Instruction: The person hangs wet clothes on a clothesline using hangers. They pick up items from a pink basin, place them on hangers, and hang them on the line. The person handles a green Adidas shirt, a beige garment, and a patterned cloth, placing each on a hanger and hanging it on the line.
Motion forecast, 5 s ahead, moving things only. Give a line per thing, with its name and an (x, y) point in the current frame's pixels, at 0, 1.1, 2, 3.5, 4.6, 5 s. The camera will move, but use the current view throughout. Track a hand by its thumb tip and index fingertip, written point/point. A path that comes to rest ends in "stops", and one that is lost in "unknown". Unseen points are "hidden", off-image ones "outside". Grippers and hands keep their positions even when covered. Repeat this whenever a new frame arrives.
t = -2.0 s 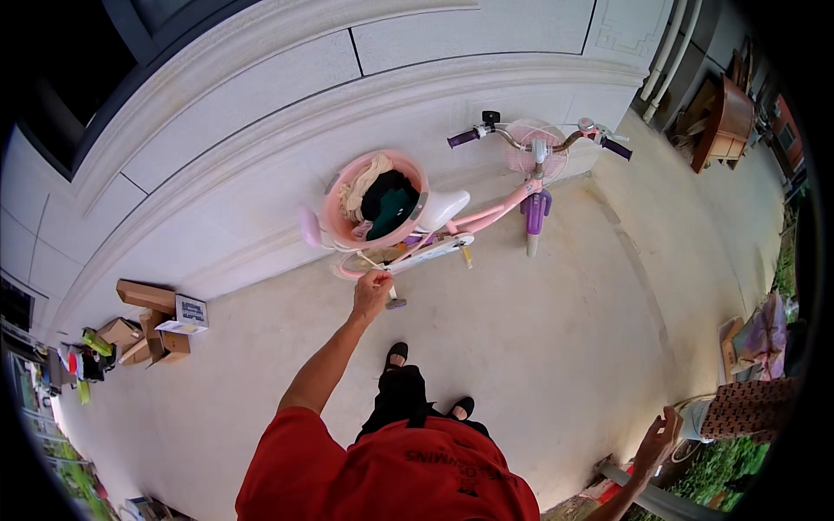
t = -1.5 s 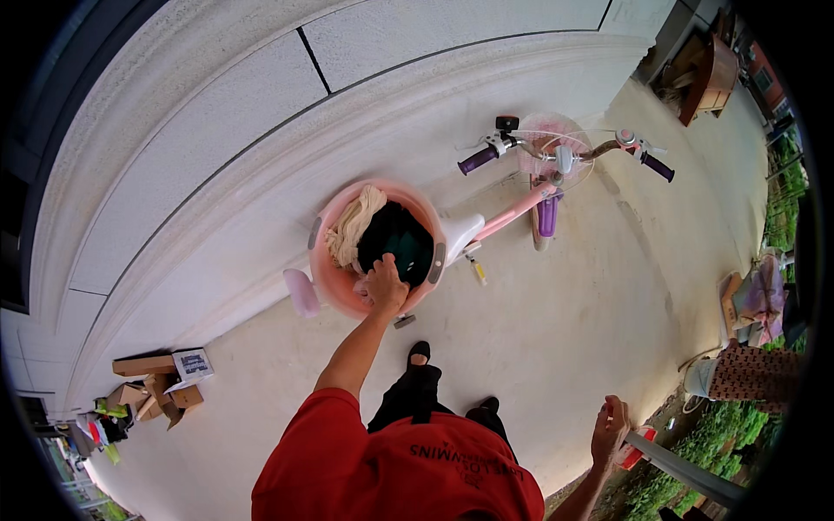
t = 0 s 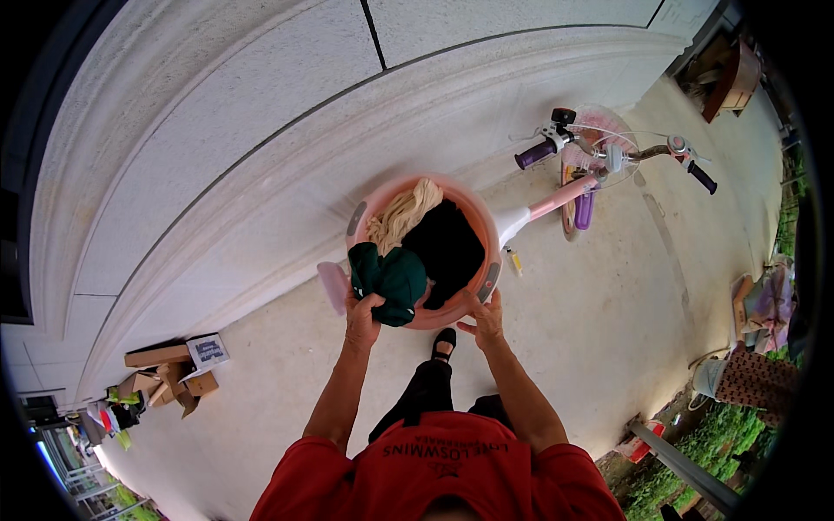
green Adidas shorts: (390, 280) (641, 440) outside (660, 517) outside outside
left hand: (381, 298)/(373, 270) (600, 413)/(619, 341) outside (668, 489)/(676, 482) outside outside
right hand: (467, 292)/(481, 285) (654, 433)/(665, 421) outside outside outside outside

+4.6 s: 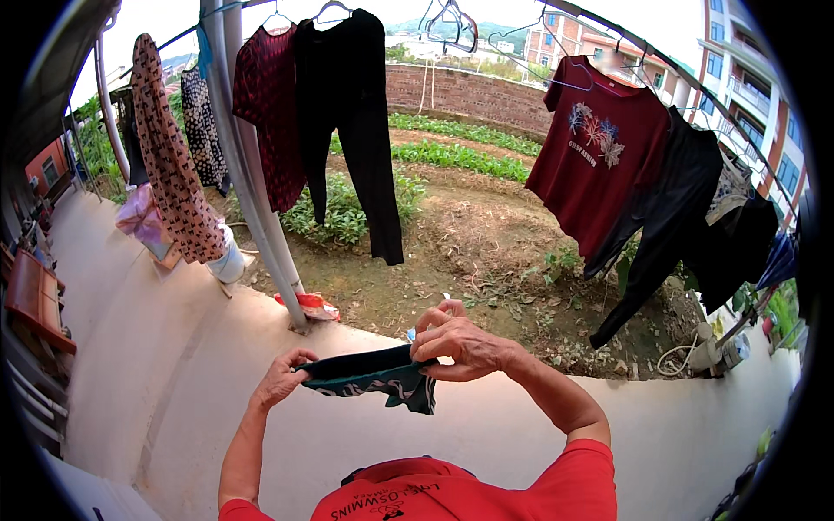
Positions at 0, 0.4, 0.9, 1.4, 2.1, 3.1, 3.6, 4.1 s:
green Adidas shorts: (375, 378) (425, 374) (439, 302) (431, 281) (427, 259) (402, 252) (381, 275) (374, 271)
purple wire hanger: (537, 59) (537, 59) (537, 59) (537, 59) (546, 54) (465, 205) (406, 205) (358, 242)
left hand: (305, 375)/(313, 363) (345, 335)/(352, 327) (354, 295)/(363, 295) (412, 256)/(415, 263) (426, 249)/(427, 255) (392, 244)/(394, 247) (360, 266)/(361, 269) (349, 258)/(354, 258)
right hand: (428, 375)/(426, 370) (492, 355)/(492, 345) (499, 309)/(501, 301) (495, 266)/(489, 258) (552, 33)/(559, 35) (504, 199)/(488, 198) (451, 207)/(437, 202) (428, 221)/(412, 237)

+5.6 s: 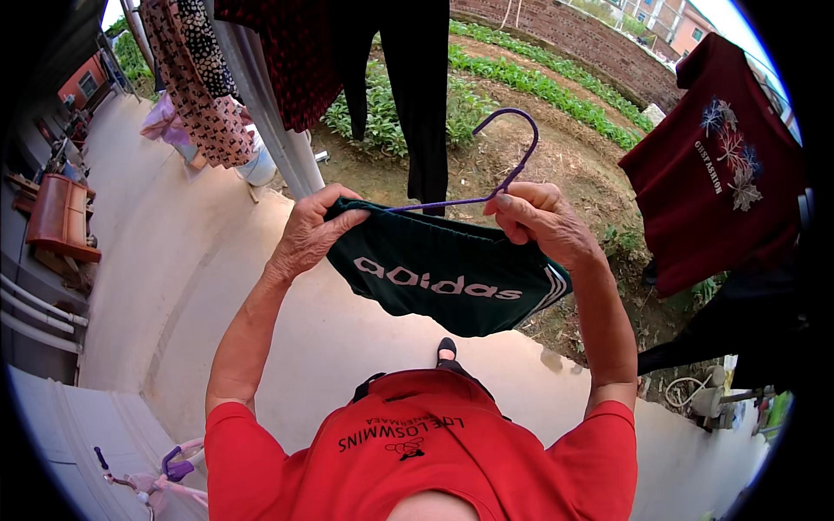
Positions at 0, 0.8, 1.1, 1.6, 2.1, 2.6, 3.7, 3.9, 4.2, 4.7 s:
green Adidas shorts: (443, 272) (498, 254) (642, 258) (734, 115) (703, 107) stops
purple wire hanger: (476, 208) (562, 180) (741, 159) hidden hidden hidden hidden hidden hidden hidden
left hand: (364, 216)/(361, 207) (387, 183)/(385, 150) (399, 171)/(406, 168) (402, 182)/(405, 186) (421, 179)/(423, 185) (410, 253)/(411, 251) outside outside stops
right hand: (504, 199)/(497, 214) (642, 271)/(650, 244) (761, 262)/(767, 233) unknown

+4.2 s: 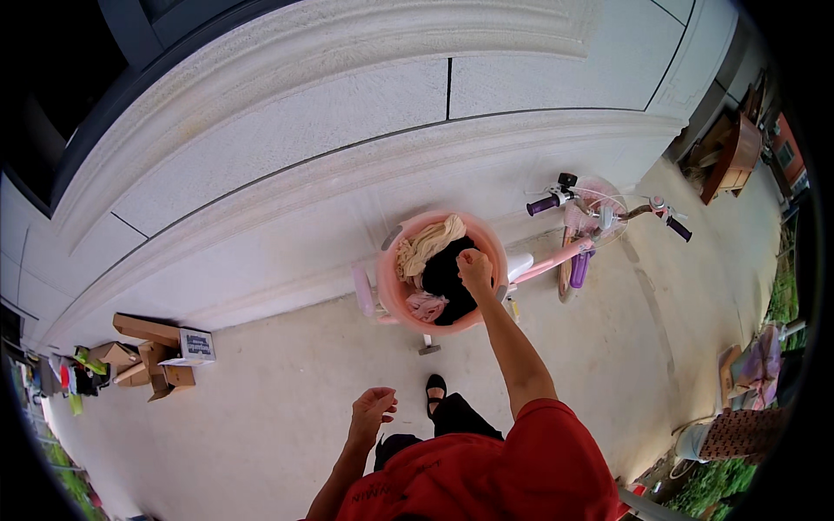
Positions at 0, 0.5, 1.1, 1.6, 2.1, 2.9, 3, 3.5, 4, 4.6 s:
beige garment: (427, 244) (423, 247) (426, 222) (496, 214) (588, 303) (581, 518) outside outside outside outside
left hand: (390, 397)/(392, 394) (381, 385)/(383, 384) (420, 335)/(423, 336) (415, 332)/(418, 335) (409, 333)/(408, 336) (545, 394)/(542, 362) (548, 406)/(548, 372) outside outside outside/(634, 518)
right hand: (458, 256)/(460, 256) (450, 223)/(462, 232) (448, 199)/(448, 198) (560, 174)/(551, 165) (674, 297)/(665, 288) (620, 508)/(612, 495) (626, 508)/(617, 495) outside/(610, 516) outside outside

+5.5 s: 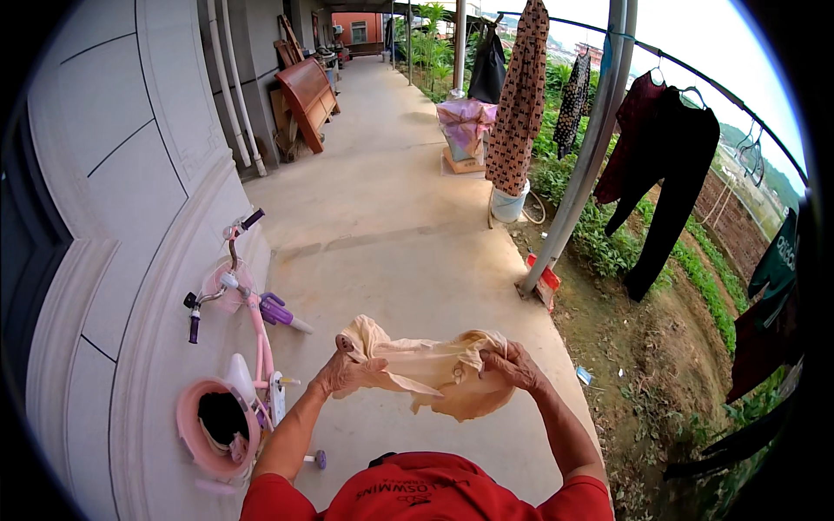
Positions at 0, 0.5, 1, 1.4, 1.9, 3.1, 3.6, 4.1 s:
beige garment: (430, 369) (420, 341) (434, 371) (426, 355) (430, 349) (543, 375) (599, 373) (622, 328)
left hand: (385, 365)/(376, 351) (380, 377)/(378, 363) (378, 383)/(381, 380) (365, 332)/(373, 332) (379, 329)/(381, 327) (509, 364)/(505, 353) (577, 352)/(578, 347) (614, 308)/(615, 306)
right hand: (482, 362)/(482, 356) (467, 368)/(470, 364) (478, 392)/(472, 390) (508, 340)/(498, 345) (508, 312)/(500, 320) (599, 360)/(590, 358) (633, 376)/(630, 368) (658, 339)/(652, 341)

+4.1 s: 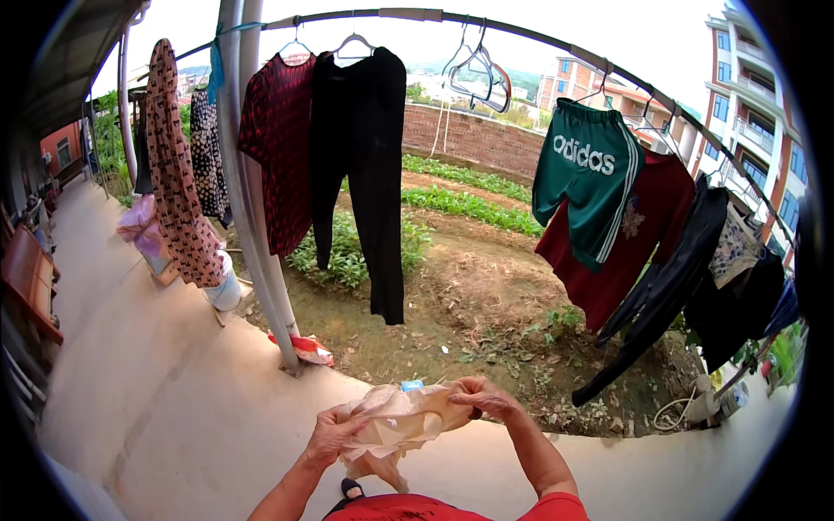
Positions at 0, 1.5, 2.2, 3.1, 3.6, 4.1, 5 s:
beige garment: (395, 427) (351, 355) (353, 355) (351, 359) (356, 362) (347, 366) (363, 363)
white and orange plastic hanger: (482, 81) (471, 74) (516, 85) (490, 81) stops
dark purple wire hanger: (480, 73) (475, 69) (529, 83) (523, 83) (515, 66) (486, 63) (514, 57)
left hand: (365, 421)/(365, 415) (345, 338)/(344, 329) (345, 341)/(346, 332) (346, 345)/(344, 339) (345, 347)/(346, 340) (342, 353)/(341, 347) (358, 351)/(359, 343)
right hand: (453, 397)/(448, 393) (512, 86)/(521, 87) (571, 103)/(577, 87) (570, 91)/(572, 92) (554, 69)/(555, 75) (528, 68)/(530, 75) (552, 22)/(555, 30)

